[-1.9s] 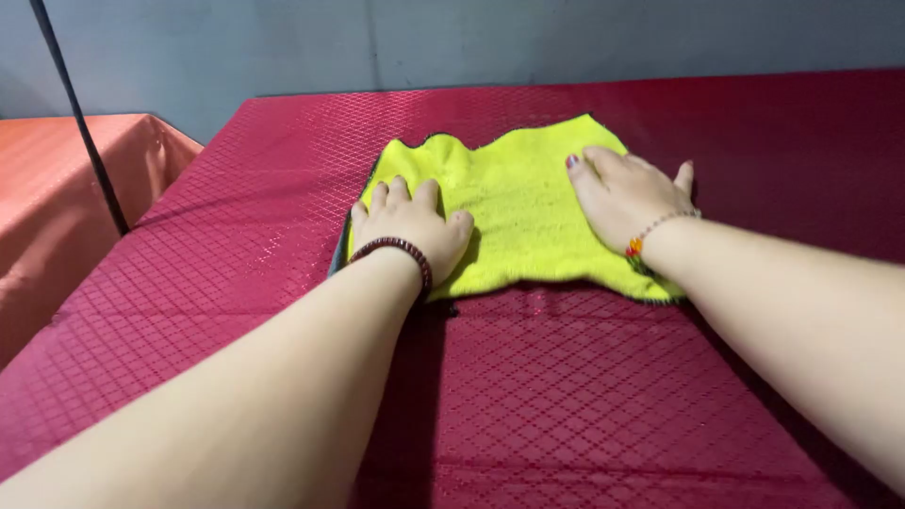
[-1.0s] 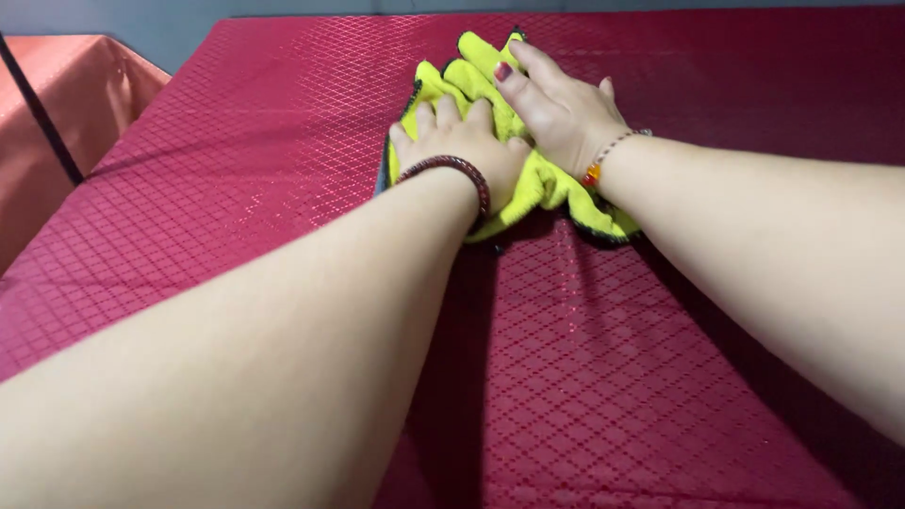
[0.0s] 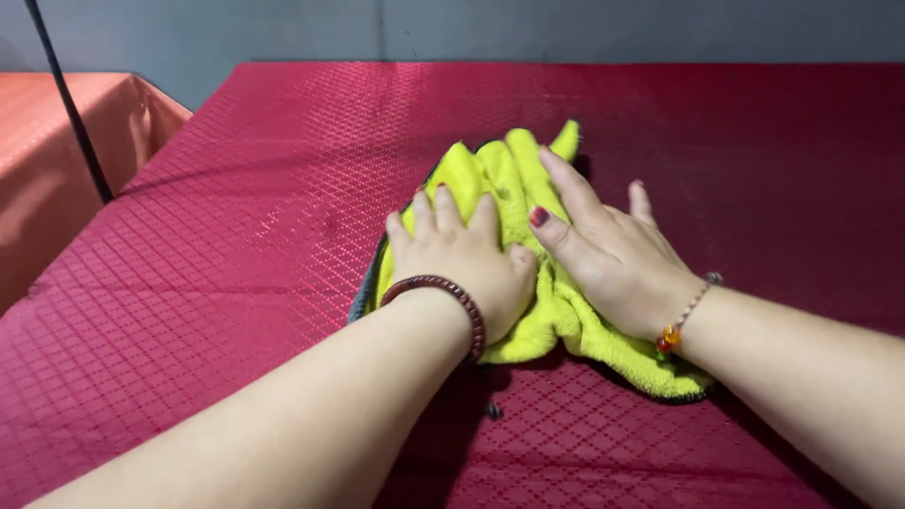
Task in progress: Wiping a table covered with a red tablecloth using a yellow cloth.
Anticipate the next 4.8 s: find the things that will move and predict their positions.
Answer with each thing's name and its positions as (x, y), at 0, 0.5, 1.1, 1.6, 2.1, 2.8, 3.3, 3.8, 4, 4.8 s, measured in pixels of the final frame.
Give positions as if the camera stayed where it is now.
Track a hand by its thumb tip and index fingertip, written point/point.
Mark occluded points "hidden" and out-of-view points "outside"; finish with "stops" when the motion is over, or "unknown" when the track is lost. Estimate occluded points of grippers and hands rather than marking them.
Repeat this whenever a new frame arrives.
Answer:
yellow cloth with dark edging: (537, 260) (529, 160) (515, 185) (530, 253) (529, 187) (504, 219) (529, 284) (529, 181) (530, 185) (545, 288)
left hand: (524, 248)/(476, 197) (531, 152)/(488, 115) (451, 187)/(426, 163) (518, 249)/(483, 199) (528, 181)/(492, 147) (431, 216)/(399, 178) (528, 266)/(485, 214) (529, 177)/(489, 144) (483, 179)/(459, 164) (536, 276)/(493, 223)
right hand: (541, 217)/(549, 151) (531, 77)/(534, 54) (582, 151)/(609, 124) (539, 208)/(547, 176) (518, 115)/(535, 92) (576, 165)/(589, 155) (517, 231)/(528, 178) (551, 118)/(568, 95) (574, 139)/(594, 118) (553, 248)/(561, 173)

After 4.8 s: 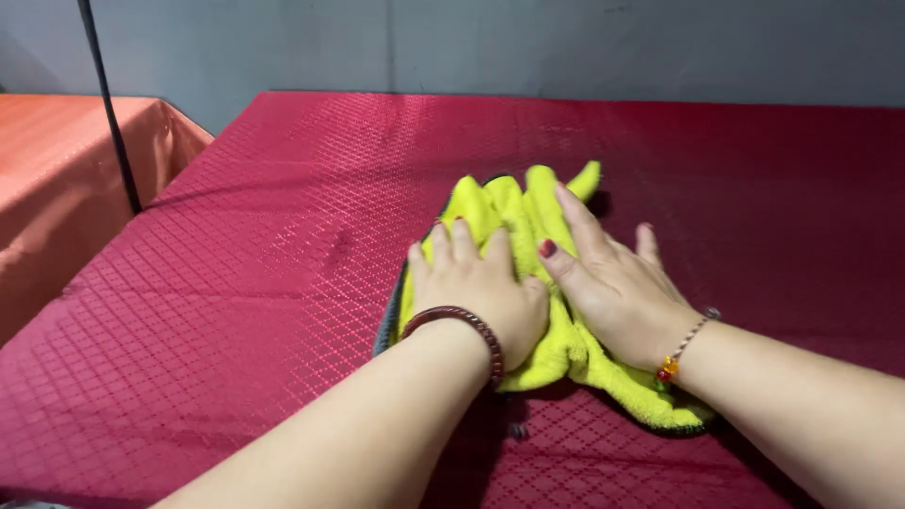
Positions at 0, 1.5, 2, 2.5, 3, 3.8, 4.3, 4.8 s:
yellow cloth with dark edging: (542, 287) (540, 287) (531, 210) (530, 214) (536, 261) (535, 200) (523, 246) (543, 298)
left hand: (533, 276)/(493, 226) (525, 292)/(477, 233) (535, 206)/(501, 162) (478, 211)/(459, 183) (497, 258)/(460, 213) (520, 198)/(496, 162) (457, 241)/(429, 212) (550, 297)/(509, 236)
right hand: (549, 248)/(558, 180) (561, 245)/(570, 203) (517, 149)/(535, 120) (586, 173)/(603, 154) (588, 236)/(610, 195) (555, 134)/(574, 111) (589, 217)/(612, 185) (530, 247)/(535, 195)

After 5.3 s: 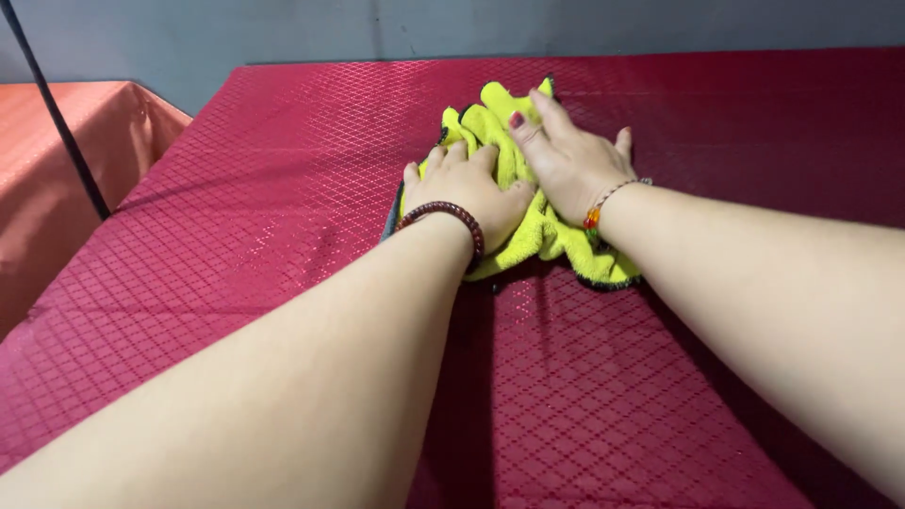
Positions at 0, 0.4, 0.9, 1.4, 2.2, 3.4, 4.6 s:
yellow cloth with dark edging: (522, 184) (521, 193) (515, 241) (529, 227) (528, 198) (533, 180) (533, 246)
left hand: (528, 184)/(487, 148) (469, 186)/(451, 157) (459, 228)/(427, 199) (534, 230)/(495, 181) (510, 196)/(485, 163) (548, 184)/(500, 146) (547, 251)/(502, 196)
right hand: (517, 112)/(539, 86) (567, 141)/(587, 124) (553, 224)/(578, 176) (516, 177)/(525, 129) (560, 148)/(593, 123) (532, 110)/(549, 85) (528, 198)/(531, 151)

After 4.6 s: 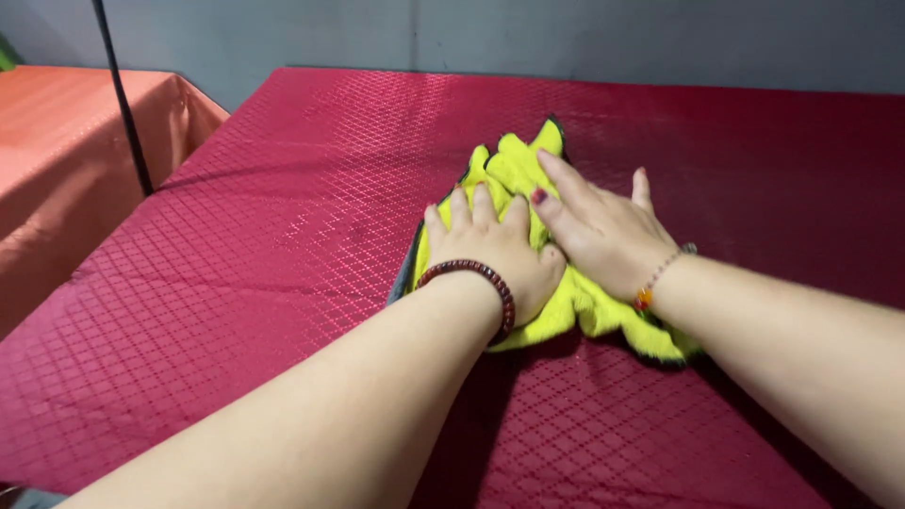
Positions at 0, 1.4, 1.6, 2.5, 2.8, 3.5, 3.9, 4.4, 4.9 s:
yellow cloth with dark edging: (544, 246) (558, 284) (562, 249) (543, 222) (550, 258) (562, 192) (550, 205) (557, 260) (563, 246)
left hand: (559, 251)/(516, 195) (565, 282)/(518, 223) (571, 249)/(523, 196) (484, 205)/(452, 175) (509, 247)/(456, 200) (563, 188)/(526, 148) (495, 203)/(457, 167) (515, 251)/(465, 203) (567, 237)/(523, 189)
right hand: (543, 197)/(548, 152) (560, 223)/(563, 180) (561, 179)/(560, 140) (606, 175)/(629, 157) (593, 217)/(609, 188) (575, 109)/(582, 89) (608, 151)/(629, 132) (595, 229)/(610, 197) (547, 188)/(558, 142)

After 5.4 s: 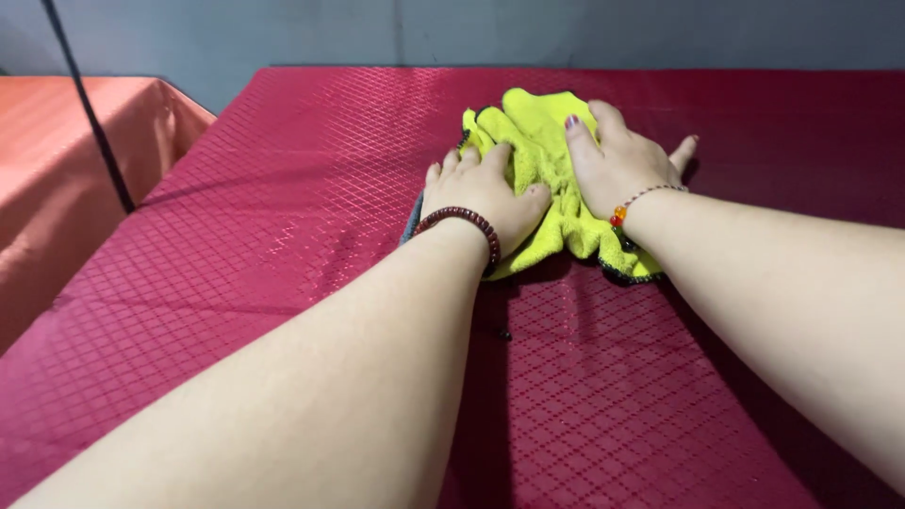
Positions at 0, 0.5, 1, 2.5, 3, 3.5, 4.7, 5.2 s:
yellow cloth with dark edging: (550, 184) (547, 233) (554, 253) (551, 275) (551, 222) (551, 200) (557, 191) (548, 216)
left hand: (542, 190)/(500, 144) (512, 233)/(468, 189) (565, 246)/(516, 191) (550, 268)/(504, 215) (564, 229)/(517, 175) (545, 202)/(507, 164) (562, 199)/(522, 152) (503, 215)/(473, 179)
right hand: (576, 119)/(598, 102) (596, 194)/(618, 162) (546, 194)/(549, 140) (550, 243)/(556, 188) (545, 160)/(544, 119) (575, 139)/(600, 122) (567, 108)/(573, 92) (589, 157)/(615, 136)

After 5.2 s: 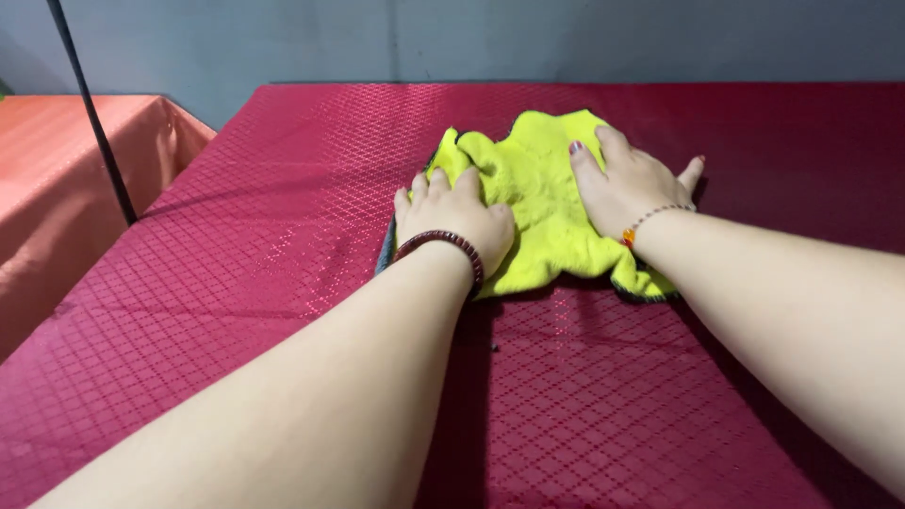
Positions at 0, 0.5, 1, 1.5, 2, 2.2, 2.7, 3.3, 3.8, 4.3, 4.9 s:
yellow cloth with dark edging: (540, 206) (553, 273) (546, 188) (540, 221) (559, 285) (549, 243) (543, 188) (550, 234) (553, 267) (542, 179) (530, 233)
left hand: (496, 204)/(467, 171) (547, 259)/(503, 211) (543, 189)/(506, 147) (487, 221)/(461, 186) (555, 270)/(513, 217) (547, 232)/(507, 188) (540, 186)/(519, 157) (501, 237)/(477, 190) (559, 262)/(510, 205) (550, 186)/(504, 139) (485, 227)/(451, 196)
right hand: (579, 147)/(604, 129) (560, 221)/(554, 177) (544, 116)/(552, 94) (590, 174)/(614, 141) (553, 242)/(558, 187) (535, 185)/(538, 131) (551, 140)/(573, 96) (599, 190)/(620, 154) (543, 206)/(542, 153) (546, 105)/(556, 79) (572, 184)/(590, 154)

